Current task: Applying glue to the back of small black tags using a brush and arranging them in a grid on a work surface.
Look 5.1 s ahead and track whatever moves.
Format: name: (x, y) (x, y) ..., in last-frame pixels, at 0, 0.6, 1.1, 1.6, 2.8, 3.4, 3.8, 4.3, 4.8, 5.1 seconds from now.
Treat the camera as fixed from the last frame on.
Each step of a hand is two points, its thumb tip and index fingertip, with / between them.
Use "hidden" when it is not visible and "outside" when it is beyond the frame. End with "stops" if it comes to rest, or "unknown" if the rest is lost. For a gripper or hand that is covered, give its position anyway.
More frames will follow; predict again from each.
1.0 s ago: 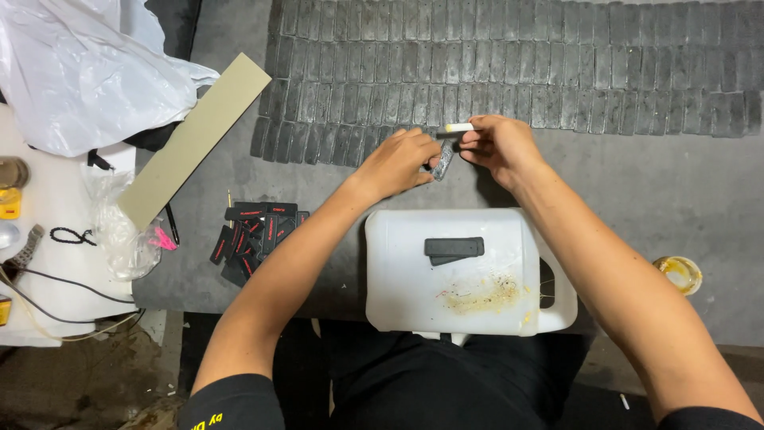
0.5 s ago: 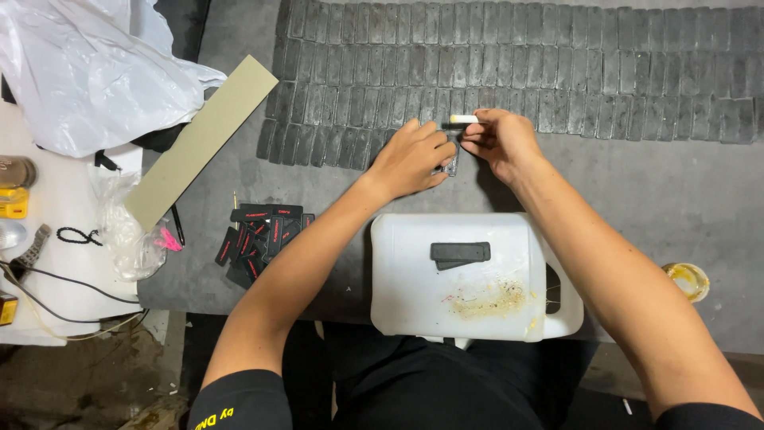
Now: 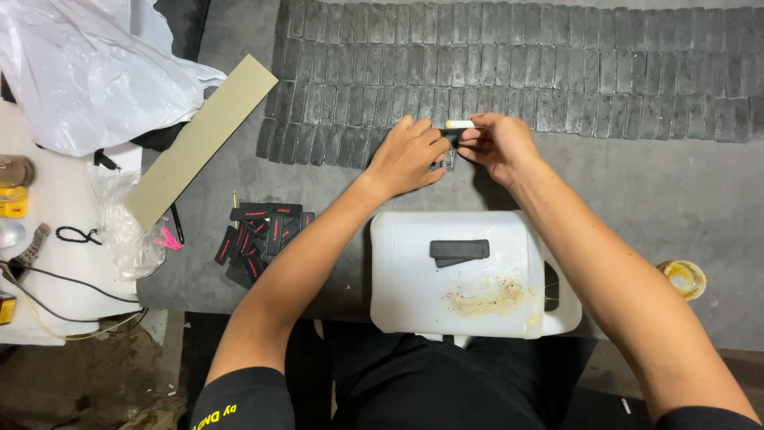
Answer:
white glue brush: (461, 124) (461, 126) (460, 126) (460, 127) (496, 145) (565, 173) (638, 285) (626, 280) (620, 277) (639, 281)
small black tag: (460, 248) (460, 248) (460, 248) (460, 248) (460, 248) (460, 248) (454, 247) (475, 288) (476, 294) (479, 295)
left hand: (443, 170)/(434, 159) (441, 170)/(431, 160) (443, 171)/(432, 162) (447, 173)/(436, 162) (450, 168)/(438, 163) (460, 165)/(450, 166) (448, 265)/(448, 245) (468, 308)/(464, 288) (470, 311)/(465, 296) (468, 309)/(466, 297)
right hand: (474, 117)/(470, 119) (475, 119)/(470, 122) (474, 117)/(470, 121) (474, 119)/(469, 123) (517, 140)/(505, 140) (594, 176)/(580, 165) (650, 298)/(652, 286) (632, 280)/(633, 279) (621, 275)/(627, 276) (666, 280)/(657, 288)

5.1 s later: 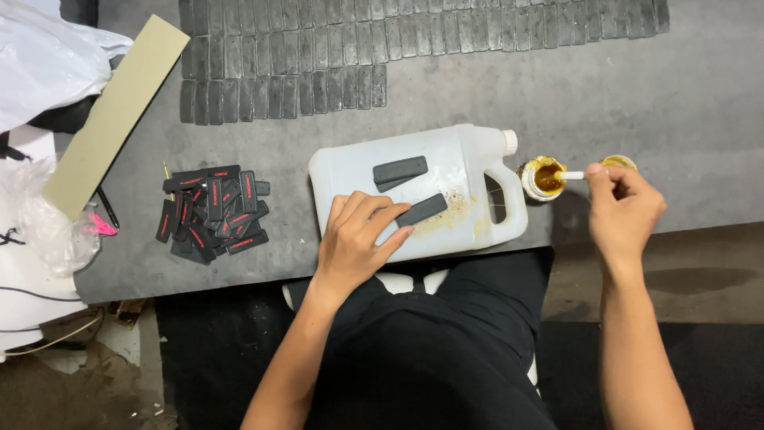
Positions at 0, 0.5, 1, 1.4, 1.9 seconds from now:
white glue brush: (573, 176) (598, 191) (599, 202) (484, 199) (428, 206)
left hand: (410, 223)/(405, 209) (409, 224)/(406, 214) (405, 225)/(402, 213) (401, 224)/(398, 211) (376, 211)/(390, 199)
right hand: (596, 167)/(590, 179) (613, 193)/(611, 189) (615, 203)/(612, 197) (494, 201)/(493, 192) (434, 208)/(430, 202)

